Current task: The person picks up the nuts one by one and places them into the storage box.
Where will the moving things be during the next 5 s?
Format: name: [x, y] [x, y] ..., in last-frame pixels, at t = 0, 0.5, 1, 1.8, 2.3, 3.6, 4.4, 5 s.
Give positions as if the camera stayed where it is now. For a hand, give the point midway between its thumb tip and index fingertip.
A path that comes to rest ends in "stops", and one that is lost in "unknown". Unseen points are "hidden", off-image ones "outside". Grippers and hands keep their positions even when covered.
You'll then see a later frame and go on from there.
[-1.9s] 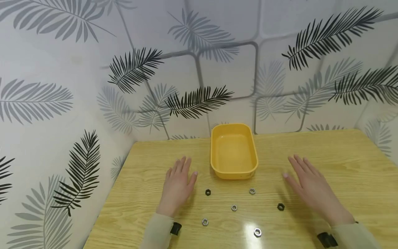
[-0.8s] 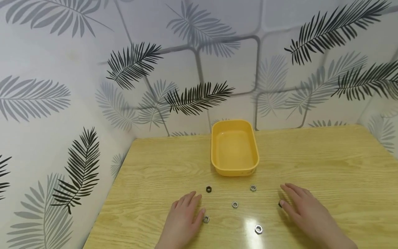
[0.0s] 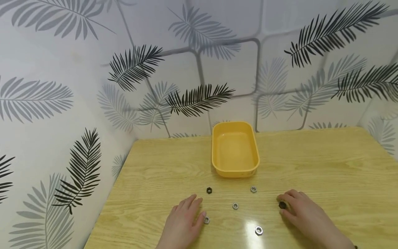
black hex nut: [282, 205] [282, 205] [282, 205] [282, 203] [284, 198] [284, 174] [274, 159] [261, 152]
right hand: [273, 199] [273, 200] [273, 200] [272, 200] [274, 194] [274, 171] [266, 157] [255, 151]

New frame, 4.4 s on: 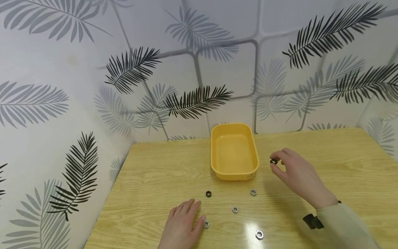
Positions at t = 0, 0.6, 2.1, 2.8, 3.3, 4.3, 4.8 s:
black hex nut: [274, 161] [261, 154] [243, 155] [239, 158] [238, 162] hidden hidden
right hand: [266, 160] [254, 153] [238, 155] [235, 157] [235, 160] [233, 159] [232, 156]

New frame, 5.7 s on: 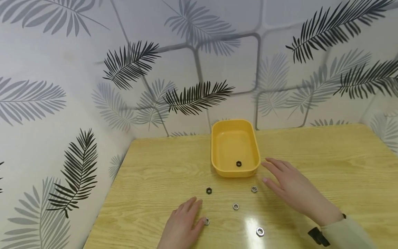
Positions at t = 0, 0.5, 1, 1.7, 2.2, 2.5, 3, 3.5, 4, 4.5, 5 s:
silver hex nut: [206, 221] [206, 221] [206, 221] [207, 222] [208, 223] [208, 224] [209, 222] [206, 208] [207, 196] [208, 190] [209, 177]
left hand: [205, 202] [208, 206] [211, 210] [210, 216] [212, 216] [212, 217] [212, 217] [209, 203] [210, 191] [212, 185] [213, 174]
right hand: [257, 167] [271, 186] [274, 192] [277, 195] [277, 197] [276, 198] stops

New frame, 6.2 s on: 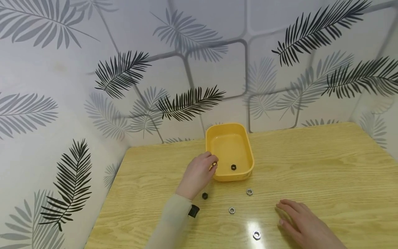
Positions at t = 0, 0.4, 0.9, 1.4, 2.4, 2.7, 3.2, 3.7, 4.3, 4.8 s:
silver hex nut: [214, 164] [217, 161] [222, 162] [224, 162] hidden hidden [224, 168] stops
left hand: [217, 162] [219, 159] [223, 160] [224, 161] [226, 160] [225, 159] [222, 169] [214, 187] [205, 205] [205, 206]
right hand: [272, 206] [272, 206] [272, 207] [273, 207] [273, 207] [271, 206] [272, 206] [270, 206] [258, 206] [244, 218]

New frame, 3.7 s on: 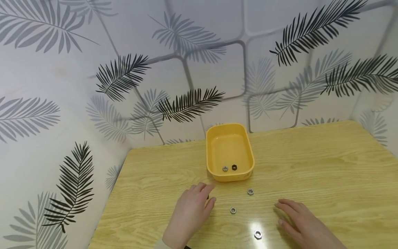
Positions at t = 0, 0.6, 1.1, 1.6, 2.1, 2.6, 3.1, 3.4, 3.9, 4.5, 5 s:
silver hex nut: [257, 234] [257, 234] [257, 234] [257, 234] [257, 233] [258, 235] [258, 234] [259, 229] [263, 216] [266, 192] [263, 172]
left hand: [215, 187] [206, 205] [206, 206] [207, 207] [206, 207] [206, 208] stops
right hand: [271, 206] [258, 205] [245, 218] [248, 224] [249, 226] [249, 227] [250, 227] [250, 224] [254, 211] [258, 189] [256, 170]

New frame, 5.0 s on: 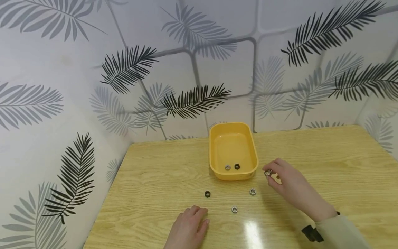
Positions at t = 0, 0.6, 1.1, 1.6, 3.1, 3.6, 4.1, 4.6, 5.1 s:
silver hex nut: [268, 173] [264, 160] [258, 154] [253, 151] [245, 157] [245, 160] [246, 162] [247, 164] [248, 166]
right hand: [260, 171] [257, 159] [251, 153] [248, 151] [240, 156] [240, 159] [237, 157] [238, 155] [245, 160]

